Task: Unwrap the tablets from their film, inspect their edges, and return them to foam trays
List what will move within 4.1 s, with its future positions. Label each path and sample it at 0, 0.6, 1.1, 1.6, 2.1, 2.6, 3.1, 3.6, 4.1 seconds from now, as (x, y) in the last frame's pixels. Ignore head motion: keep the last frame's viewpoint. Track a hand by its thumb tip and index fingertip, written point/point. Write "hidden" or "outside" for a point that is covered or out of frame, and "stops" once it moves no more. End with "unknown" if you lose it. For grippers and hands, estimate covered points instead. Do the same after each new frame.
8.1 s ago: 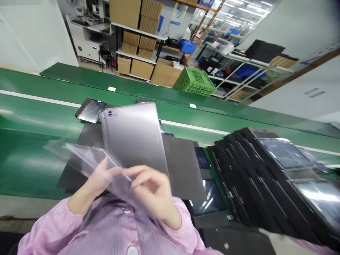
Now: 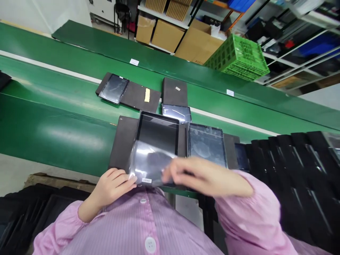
clear film with white label: (151, 164) (156, 179) (143, 186) (116, 164) (138, 157) (161, 151) stops
clear film with white label: (207, 150) (207, 150) (207, 150) (207, 150) (207, 150) (207, 150) (233, 176) (178, 152) (210, 163)
left hand: (134, 182)/(135, 180) (132, 180)/(129, 178) (123, 165)/(118, 167) (117, 141)/(114, 139) unknown
right hand: (174, 175)/(176, 180) (179, 181)/(180, 186) (176, 215)/(164, 207) (194, 190)/(185, 189) (220, 167)/(212, 158) (217, 132)/(213, 127) (253, 161)/(248, 153) (213, 124)/(206, 118) (264, 143)/(241, 131)

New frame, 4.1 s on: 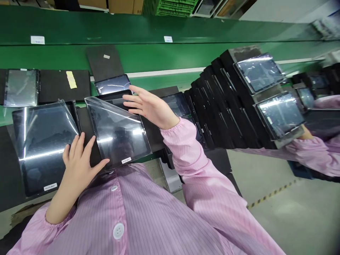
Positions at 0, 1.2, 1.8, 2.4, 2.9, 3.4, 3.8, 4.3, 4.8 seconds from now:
silver tablet: (49, 147) (54, 153) (64, 134) (60, 130) hidden (53, 200) (114, 157) (108, 160) (111, 159)
silver tablet: (121, 130) (97, 145) (63, 138) (73, 149) hidden (22, 217) (82, 171) (79, 172) (82, 170)
clear film with white label: (47, 148) (54, 153) hidden hidden hidden hidden hidden hidden hidden
clear film with white label: (118, 132) (104, 140) (72, 133) (89, 149) (26, 188) (56, 183) (90, 155) stops
left hand: (106, 156)/(93, 136) (39, 156)/(49, 149) (46, 154)/(47, 143) outside unknown
right hand: (137, 93)/(126, 87) (112, 138)/(115, 127) (82, 127)/(105, 129) (87, 146)/(98, 142) unknown

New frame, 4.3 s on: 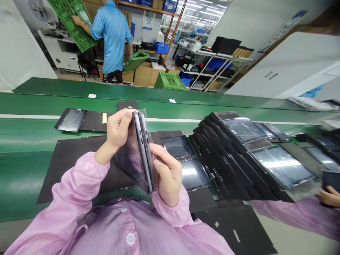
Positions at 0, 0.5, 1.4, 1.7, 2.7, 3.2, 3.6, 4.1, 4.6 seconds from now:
silver tablet: (147, 152) (149, 151) (150, 166) (150, 169) (138, 153) (123, 139) (123, 137) (127, 136) (130, 139)
silver tablet: (136, 153) (138, 152) (139, 167) (140, 170) (129, 160) (116, 142) (117, 140) (121, 139) (123, 142)
clear film with white label: (131, 154) (133, 153) (134, 169) (135, 171) (127, 162) (114, 150) (114, 149) (117, 149) (119, 148)
left hand: (128, 111)/(140, 115) (129, 111)/(142, 110) (130, 125)/(146, 120) (130, 129)/(148, 123) unknown
right hand: (153, 160)/(145, 148) (154, 159)/(146, 147) (145, 174)/(144, 150) (141, 179)/(143, 153) (140, 189)/(145, 164) (117, 183)/(124, 154) (128, 172)/(125, 156) (132, 168)/(128, 157) (133, 158)/(134, 167)

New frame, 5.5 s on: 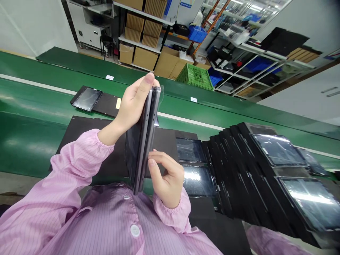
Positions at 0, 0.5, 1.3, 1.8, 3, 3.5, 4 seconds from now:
silver tablet: (149, 140) (149, 146) (153, 148) (149, 153) (151, 154) (159, 160) (147, 146)
silver tablet: (140, 141) (139, 147) (144, 149) (141, 152) (143, 154) (149, 159) (138, 151)
clear film with white label: (134, 145) (134, 149) (141, 149) (135, 152) (138, 154) (144, 159) (134, 152)
left hand: (151, 66)/(157, 95) (154, 78)/(169, 94) unknown
right hand: (150, 159)/(145, 166) (150, 160)/(144, 152) (135, 166)/(143, 137) (127, 162)/(144, 137) (158, 181)/(153, 143) (157, 197)/(161, 145) (134, 185)/(147, 152)

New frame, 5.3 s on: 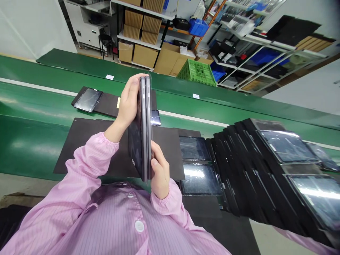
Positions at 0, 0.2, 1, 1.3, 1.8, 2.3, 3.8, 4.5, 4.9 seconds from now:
silver tablet: (148, 127) (148, 130) (159, 156) (159, 158) (157, 159) (155, 160) (131, 132) (132, 130) (130, 130)
silver tablet: (141, 130) (140, 131) (149, 156) (151, 158) (149, 159) (146, 159) hidden hidden hidden
clear film with white label: (135, 135) (135, 135) (143, 158) (145, 159) (143, 160) (140, 160) hidden hidden hidden
clear plastic film: hidden hidden hidden hidden hidden hidden (131, 132) (83, 153) (129, 133)
left hand: (135, 78)/(148, 79) (137, 79)/(149, 80) (162, 157)/(178, 107) (164, 158)/(177, 108) (163, 151)/(177, 111) (162, 144)/(174, 113) (123, 153)/(123, 143) stops
right hand: (152, 158)/(147, 141) (148, 159)/(146, 141) (162, 143)/(173, 103) (161, 144)/(171, 103) (160, 136)/(169, 105) (159, 131)/(167, 108) (148, 133)/(150, 130) (106, 184)/(105, 183) (148, 145)/(152, 139)

